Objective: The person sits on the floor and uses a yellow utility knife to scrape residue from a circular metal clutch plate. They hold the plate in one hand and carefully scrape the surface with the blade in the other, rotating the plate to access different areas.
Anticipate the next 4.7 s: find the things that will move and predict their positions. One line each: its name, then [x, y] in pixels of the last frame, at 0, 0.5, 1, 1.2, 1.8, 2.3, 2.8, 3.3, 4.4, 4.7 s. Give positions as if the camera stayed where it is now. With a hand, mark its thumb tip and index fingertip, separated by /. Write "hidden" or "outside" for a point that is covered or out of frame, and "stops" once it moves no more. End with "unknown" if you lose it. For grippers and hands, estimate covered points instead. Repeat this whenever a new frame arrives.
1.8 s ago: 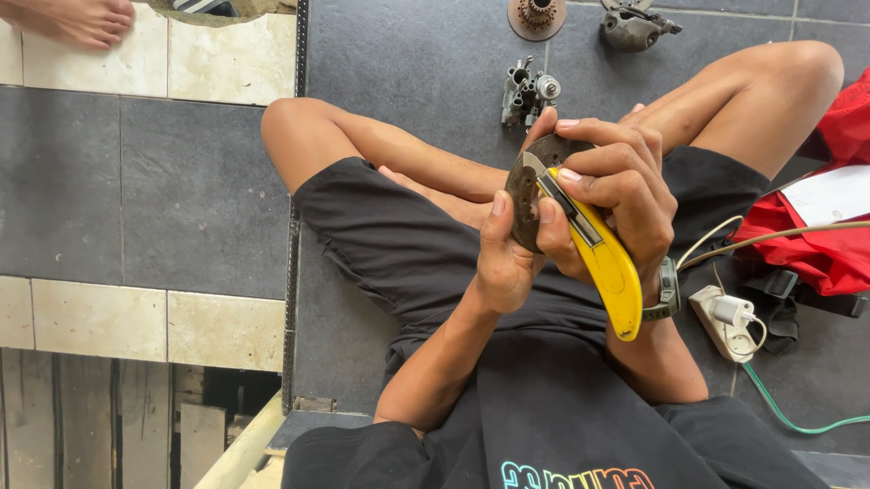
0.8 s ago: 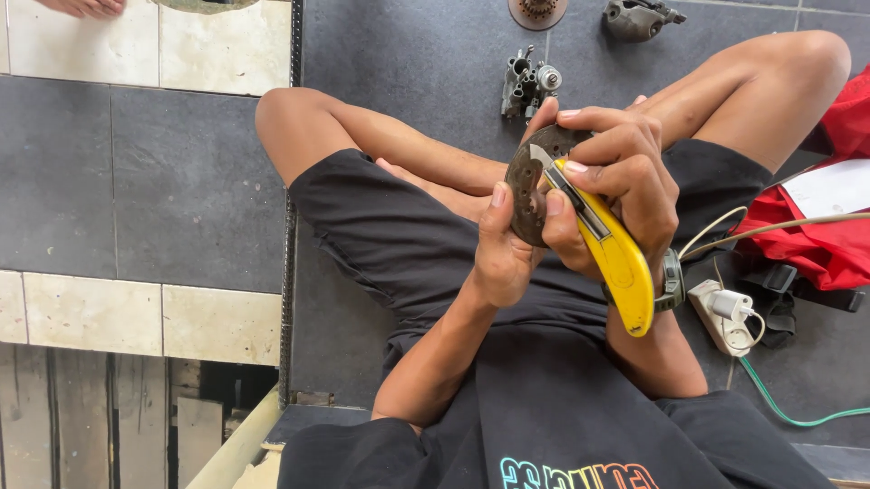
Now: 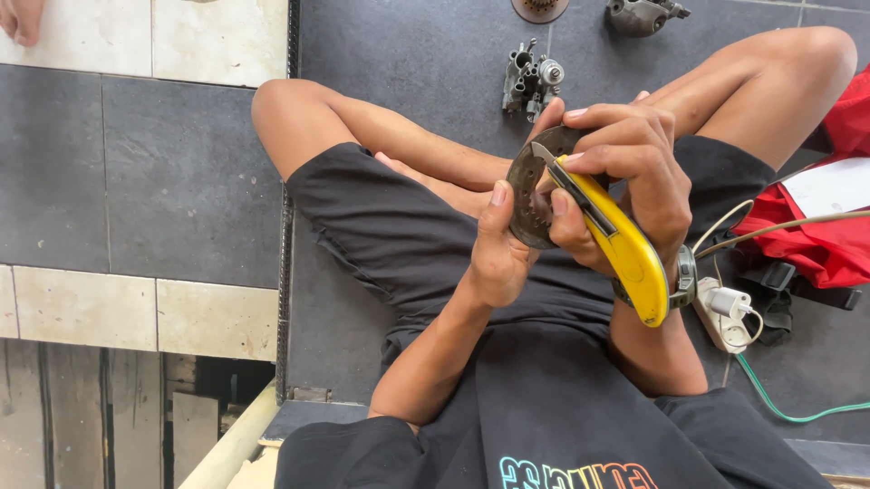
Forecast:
circular metal clutch plate: [551, 187] [550, 184] [549, 183] [550, 183] [552, 186] [549, 187] [548, 187] [550, 185] [566, 177] [534, 206]
yellow utility knife: [612, 232] [632, 220] [623, 219] [628, 214] [626, 228] [617, 239] [623, 232] [623, 229] [647, 205] [609, 227]
left hand: [505, 184]/[562, 103] [497, 180]/[549, 102] [490, 173]/[558, 104] [490, 173]/[559, 103] [493, 175]/[565, 105] [492, 177]/[564, 107] [492, 176]/[566, 104] [496, 177]/[566, 105] [526, 157]/[580, 112] [496, 173]/[558, 150]
right hand: [561, 180]/[578, 167] [579, 174]/[588, 159] [557, 169]/[576, 155] [561, 173]/[578, 152] [557, 178]/[585, 162] [548, 189]/[569, 183] [555, 181]/[582, 172] [556, 175]/[583, 169] [588, 160]/[609, 147] [557, 191]/[577, 165]

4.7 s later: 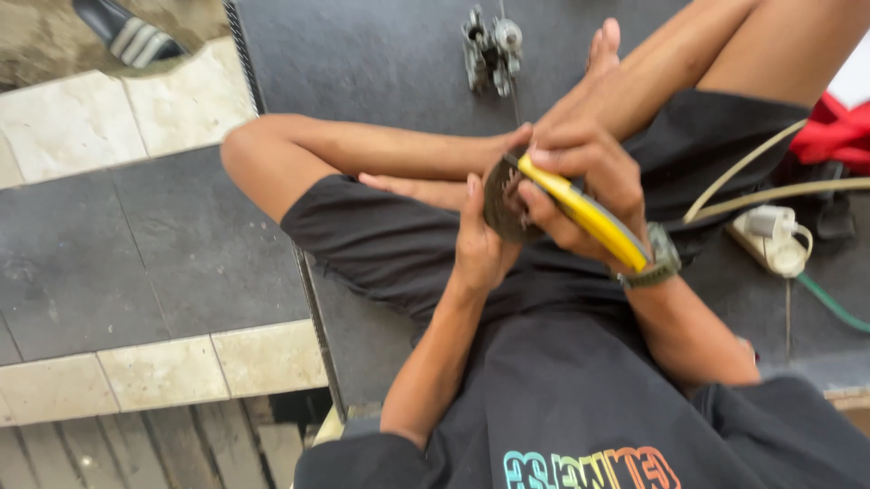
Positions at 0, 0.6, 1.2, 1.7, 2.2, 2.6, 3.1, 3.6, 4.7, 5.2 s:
circular metal clutch plate: [515, 197] [507, 168] [503, 168] stops
yellow utility knife: [585, 211] [554, 179] [555, 184] [560, 176] stops
left hand: [467, 175]/[524, 133] [473, 147]/[512, 108] [469, 144]/[517, 110] [468, 144]/[520, 114] [465, 142]/[521, 117] [458, 145]/[516, 127] [468, 144]/[518, 120] stops
right hand: [523, 188]/[534, 157] [502, 166]/[507, 139] [502, 170]/[508, 144] [505, 162]/[515, 134] [504, 157]/[511, 132] [502, 158]/[509, 136] [508, 154]/[515, 140] stops

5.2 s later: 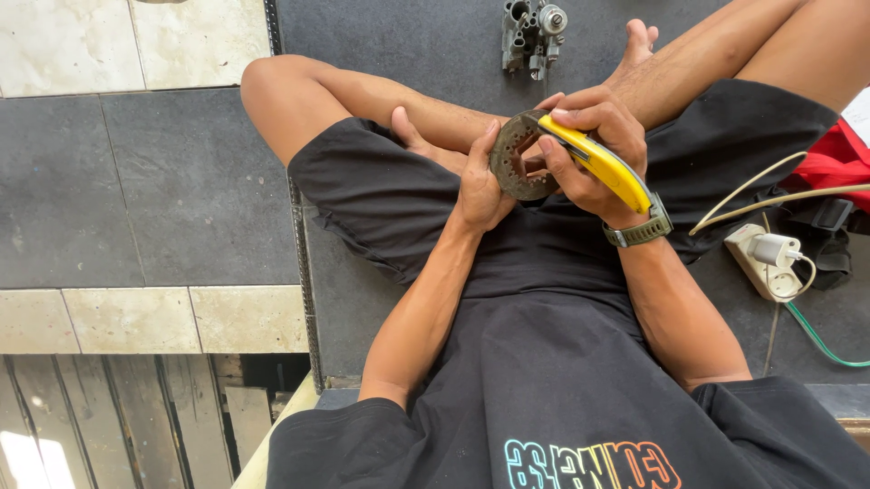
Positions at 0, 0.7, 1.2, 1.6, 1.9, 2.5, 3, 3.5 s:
left hand: [498, 118]/[556, 97] [499, 120]/[557, 99] [499, 119]/[557, 98] [498, 117]/[557, 101] [497, 117]/[555, 101] [498, 121]/[560, 133] [501, 119]/[558, 97] [513, 114]/[563, 102]
right hand: [543, 134]/[558, 124] [544, 139]/[560, 128] [545, 134]/[560, 126] [544, 129]/[556, 123] [545, 130]/[559, 126] [549, 127]/[560, 123] [544, 136]/[559, 122] [557, 118]/[569, 103]

